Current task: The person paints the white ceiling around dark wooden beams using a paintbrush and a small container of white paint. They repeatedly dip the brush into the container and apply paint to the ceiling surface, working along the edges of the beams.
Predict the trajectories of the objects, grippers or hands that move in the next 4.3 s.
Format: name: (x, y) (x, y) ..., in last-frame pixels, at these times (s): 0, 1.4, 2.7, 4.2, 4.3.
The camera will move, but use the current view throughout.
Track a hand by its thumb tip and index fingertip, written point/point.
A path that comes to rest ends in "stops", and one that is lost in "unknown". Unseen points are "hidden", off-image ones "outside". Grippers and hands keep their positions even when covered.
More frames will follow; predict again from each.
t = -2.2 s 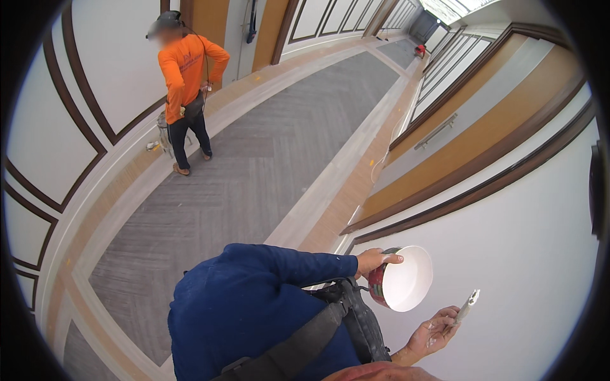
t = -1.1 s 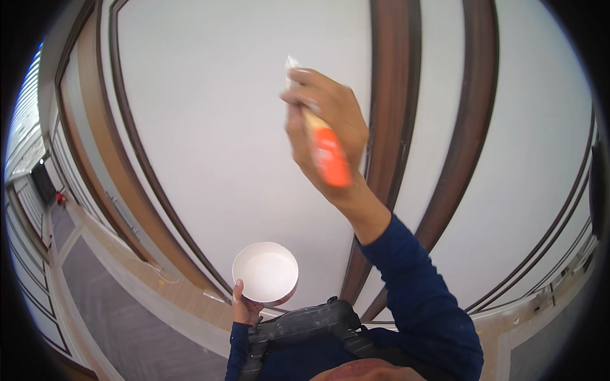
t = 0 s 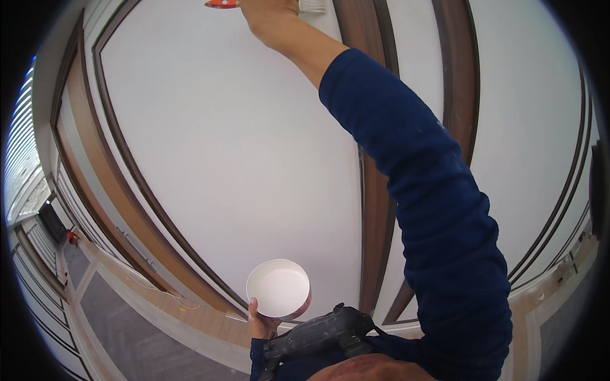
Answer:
orange-handled paintbrush: (265, 4) (312, 6) (323, 37) (280, 78) (282, 84)
right hand: (249, 3)/(257, 2) outside (273, 34)/(275, 33) (284, 74)/(286, 76) (285, 79)/(287, 81)

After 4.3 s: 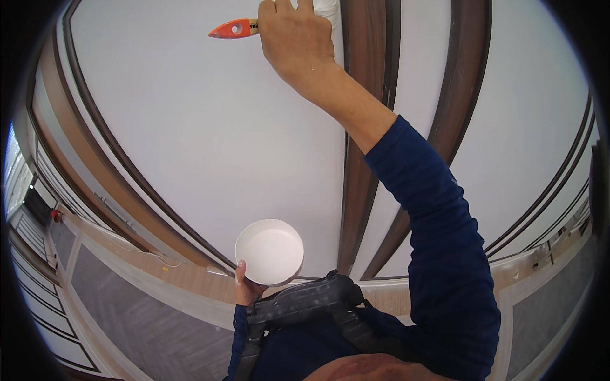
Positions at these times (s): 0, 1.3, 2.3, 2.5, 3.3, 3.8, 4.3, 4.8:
orange-handled paintbrush: (269, 24) (248, 5) (279, 51) (281, 63) (286, 18) outside outside hidden
right hand: (274, 19)/(275, 22) outside (281, 54)/(282, 50) (285, 60)/(284, 61) unknown

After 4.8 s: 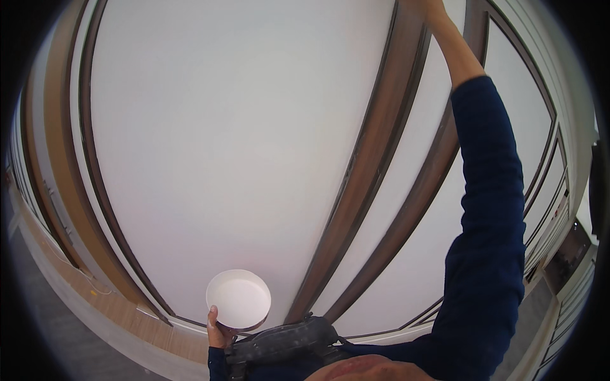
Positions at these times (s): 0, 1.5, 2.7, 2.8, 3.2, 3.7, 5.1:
orange-handled paintbrush: hidden (328, 1) (313, 58) (312, 63) (308, 81) (304, 109) (312, 62)
left hand: (212, 307)/(225, 301) (209, 305)/(213, 294) (211, 308)/(218, 299) stops
right hand: outside outside (314, 55)/(316, 55) (313, 60)/(315, 60) (307, 85)/(310, 82) (304, 114)/(306, 115) (314, 62)/(318, 61)

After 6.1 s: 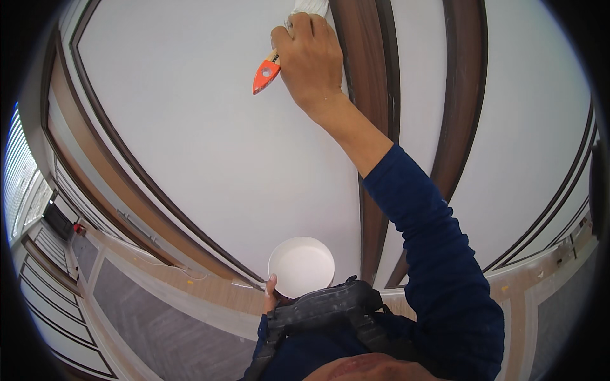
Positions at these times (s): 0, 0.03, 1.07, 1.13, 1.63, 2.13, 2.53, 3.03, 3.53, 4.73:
small round paint container: (301, 268) (301, 268) (291, 272) (291, 272) (298, 274) (311, 271) (316, 271) (330, 280) (344, 300) (329, 297)
orange-handled paintbrush: (287, 45) (288, 48) (343, 244) (352, 258) (452, 315) (326, 262) (340, 268) (357, 275) (377, 302) (348, 298)
left hand: (271, 275)/(285, 268) (271, 275)/(285, 268) (266, 278)/(276, 273) (267, 278)/(276, 274) (274, 281)/(285, 276) (292, 275)/(296, 274) (299, 277)/(301, 276) (315, 284)/(315, 281) (324, 301)/(331, 298) (321, 298)/(321, 294)
right hand: (289, 45)/(288, 47) (289, 47)/(288, 50) (344, 248)/(343, 244) (352, 264)/(350, 260) (439, 320)/(446, 317) (322, 265)/(320, 257) (333, 273)/(333, 267) (350, 277)/(352, 272) (375, 302)/(374, 300) (344, 298)/(347, 298)

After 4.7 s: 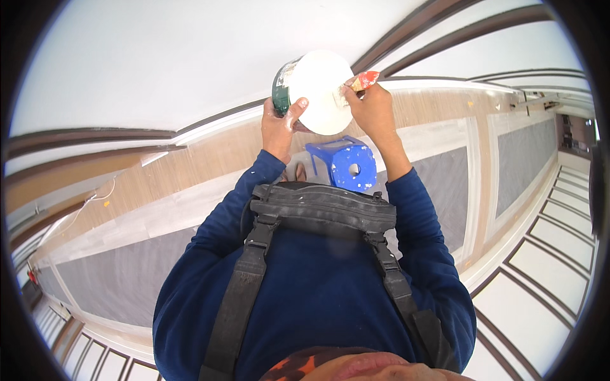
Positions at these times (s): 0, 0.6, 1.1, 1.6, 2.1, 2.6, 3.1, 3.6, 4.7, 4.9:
small round paint container: (315, 92) (345, 100) (327, 93) (307, 80) (286, 85) hidden hidden hidden hidden hidden
orange-handled paintbrush: (354, 87) (426, 113) (385, 95) (393, 39) hidden hidden hidden hidden hidden hidden
left hand: (305, 98)/(290, 96) (318, 100)/(315, 101) (293, 95)/(306, 86) (267, 96)/(282, 80) (258, 111)/(267, 85) unknown
right hand: (345, 89)/(351, 88) (417, 108)/(412, 109) (387, 88)/(383, 87) (411, 39)/(402, 38) unknown

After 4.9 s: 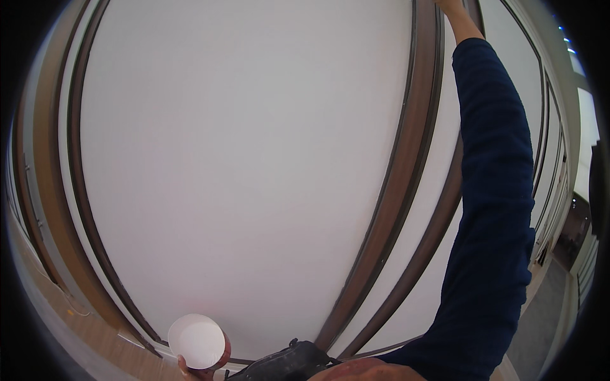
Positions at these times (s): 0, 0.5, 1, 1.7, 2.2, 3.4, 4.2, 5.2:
small round paint container: hidden (190, 349) (195, 345) (213, 348) (249, 367) (287, 361) (294, 351) (292, 347)
orange-handled paintbrush: hidden hidden (431, 10) (472, 41) (424, 362) (448, 231) (440, 31) (442, 18)
right hand: outside outside (427, 16)/(424, 11) (461, 39)/(462, 40) (417, 361)/(417, 357) (441, 228)/(446, 215) (427, 35)/(432, 34) (434, 7)/(434, 4)

